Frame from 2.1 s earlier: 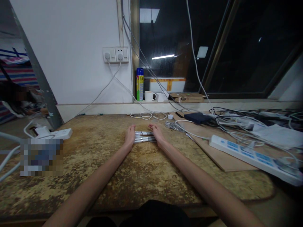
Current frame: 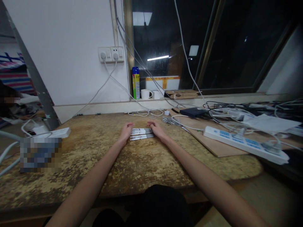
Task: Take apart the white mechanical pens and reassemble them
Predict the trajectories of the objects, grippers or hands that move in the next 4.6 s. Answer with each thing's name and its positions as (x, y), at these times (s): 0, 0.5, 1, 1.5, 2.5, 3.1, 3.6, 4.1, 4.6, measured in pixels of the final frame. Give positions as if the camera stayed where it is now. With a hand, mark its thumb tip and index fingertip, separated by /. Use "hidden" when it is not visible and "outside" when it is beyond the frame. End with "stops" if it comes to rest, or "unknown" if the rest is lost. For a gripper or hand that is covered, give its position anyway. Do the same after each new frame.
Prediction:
white pen with grey grip: (141, 138) (141, 138) (141, 138) (141, 138) (141, 138) (140, 136) (143, 134) (143, 131) (142, 131)
left hand: (132, 126)/(133, 124) (126, 129)/(129, 129) (127, 131)/(130, 130) (127, 132)/(130, 131) (129, 131)/(132, 130) (141, 133)/(141, 131) (143, 131)/(143, 130) (139, 132)/(140, 134) (140, 133)/(141, 134)
right hand: (151, 126)/(147, 123) (159, 127)/(155, 127) (157, 130)/(153, 130) (157, 130)/(153, 131) (149, 139)/(148, 137) (148, 134)/(148, 134) (148, 132)/(148, 133) (151, 132)/(146, 133) (147, 133)/(145, 133)

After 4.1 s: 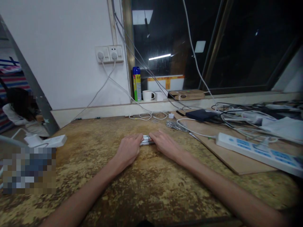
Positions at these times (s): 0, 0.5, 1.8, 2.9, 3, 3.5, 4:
white pen with grey grip: (146, 139) (144, 140) (145, 139) (140, 140) stops
left hand: (141, 141)/(142, 142) (142, 142)/(143, 143) (143, 142)/(145, 144) (143, 143)/(149, 138) stops
right hand: (155, 140)/(149, 141) (149, 143)/(147, 142) (150, 141)/(149, 141) (154, 136)/(151, 135) (155, 136)/(152, 134) (158, 131)/(156, 130) (153, 135)/(153, 139)

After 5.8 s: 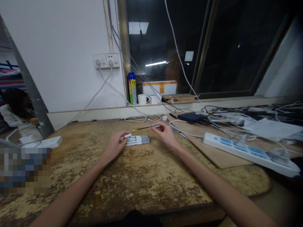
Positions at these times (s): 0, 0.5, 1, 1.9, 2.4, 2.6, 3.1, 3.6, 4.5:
grey pen grip section: (156, 127) (156, 127) (156, 129) (156, 131) (156, 131) (156, 132) (156, 132) (158, 131) (151, 133)
thin pen ink refill: (142, 129) (142, 130) (143, 127) (145, 130) (145, 128) (145, 128) (145, 128) (142, 132) (141, 135)
left hand: (128, 138)/(131, 135) (128, 138)/(131, 135) (128, 137)/(131, 134) (131, 136)/(133, 133) (131, 136)/(133, 134) (132, 136)/(133, 134) (132, 135)/(134, 133) (132, 136)/(134, 134) (134, 139)/(137, 136)
right hand: (151, 128)/(151, 127) (152, 128)/(150, 127) (152, 126)/(151, 128) (154, 124)/(153, 131) (155, 124)/(153, 132) (155, 124)/(154, 132) (155, 124)/(154, 132) (152, 127)/(151, 134) (146, 134)/(145, 137)

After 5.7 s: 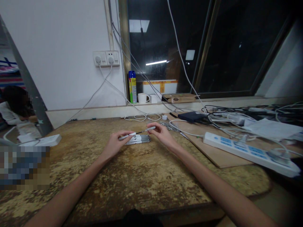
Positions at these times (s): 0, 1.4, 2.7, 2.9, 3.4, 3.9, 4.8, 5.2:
white pen with grey grip: (128, 136) (135, 138) (134, 138) (134, 137) (134, 131) (150, 129) (152, 128) (152, 127)
left hand: (132, 136)/(134, 133) (136, 140)/(139, 137) (137, 139)/(135, 133) (134, 133)/(133, 133) (129, 129)/(134, 130) (125, 129)/(129, 131) (127, 133)/(131, 136) (128, 134)/(132, 138)
right hand: (149, 130)/(147, 127) (145, 136)/(141, 134) (143, 135)/(139, 136) (139, 138)/(136, 137) (136, 121)/(135, 124) (154, 115)/(152, 118) (158, 113)/(154, 115) (157, 112)/(153, 115)

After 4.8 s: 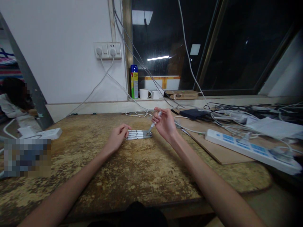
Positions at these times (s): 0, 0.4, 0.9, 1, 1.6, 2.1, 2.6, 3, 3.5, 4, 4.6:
white pen with grey grip: (154, 123) (155, 122) (154, 123) (155, 122) (154, 123) (155, 122) (153, 123) (149, 125) (138, 132) (139, 139) (139, 156)
left hand: (129, 127)/(132, 131) (130, 128)/(133, 132) (130, 129)/(134, 133) (130, 129)/(134, 133) (130, 130)/(134, 134) (131, 129)/(134, 134) (131, 129)/(134, 134) (132, 129)/(135, 125) (135, 130)/(134, 131) (131, 143)/(131, 143) (131, 160)/(130, 159)
right hand: (161, 108)/(157, 110) (161, 107)/(156, 110) (160, 108)/(156, 109) (161, 107)/(156, 109) (159, 108)/(156, 110) (160, 109)/(157, 110) (159, 110)/(156, 110) (147, 118)/(145, 116) (139, 128)/(139, 131) (148, 141)/(147, 139) (153, 159)/(151, 156)

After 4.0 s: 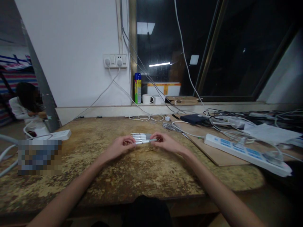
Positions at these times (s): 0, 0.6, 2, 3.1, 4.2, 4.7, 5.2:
white pen with grey grip: (143, 141) (144, 157) stops
white pen with grey grip: (144, 140) (144, 140) (144, 140) (145, 137) (142, 135) stops
left hand: (137, 144)/(137, 145) (136, 159)/(135, 159) (141, 143)/(142, 142) (142, 138)/(143, 138) stops
right hand: (152, 143)/(151, 141) (156, 159)/(154, 157) (151, 141)/(151, 140) (148, 138)/(149, 141) (145, 137)/(145, 140) (145, 138)/(144, 137) (145, 136)/(144, 136)

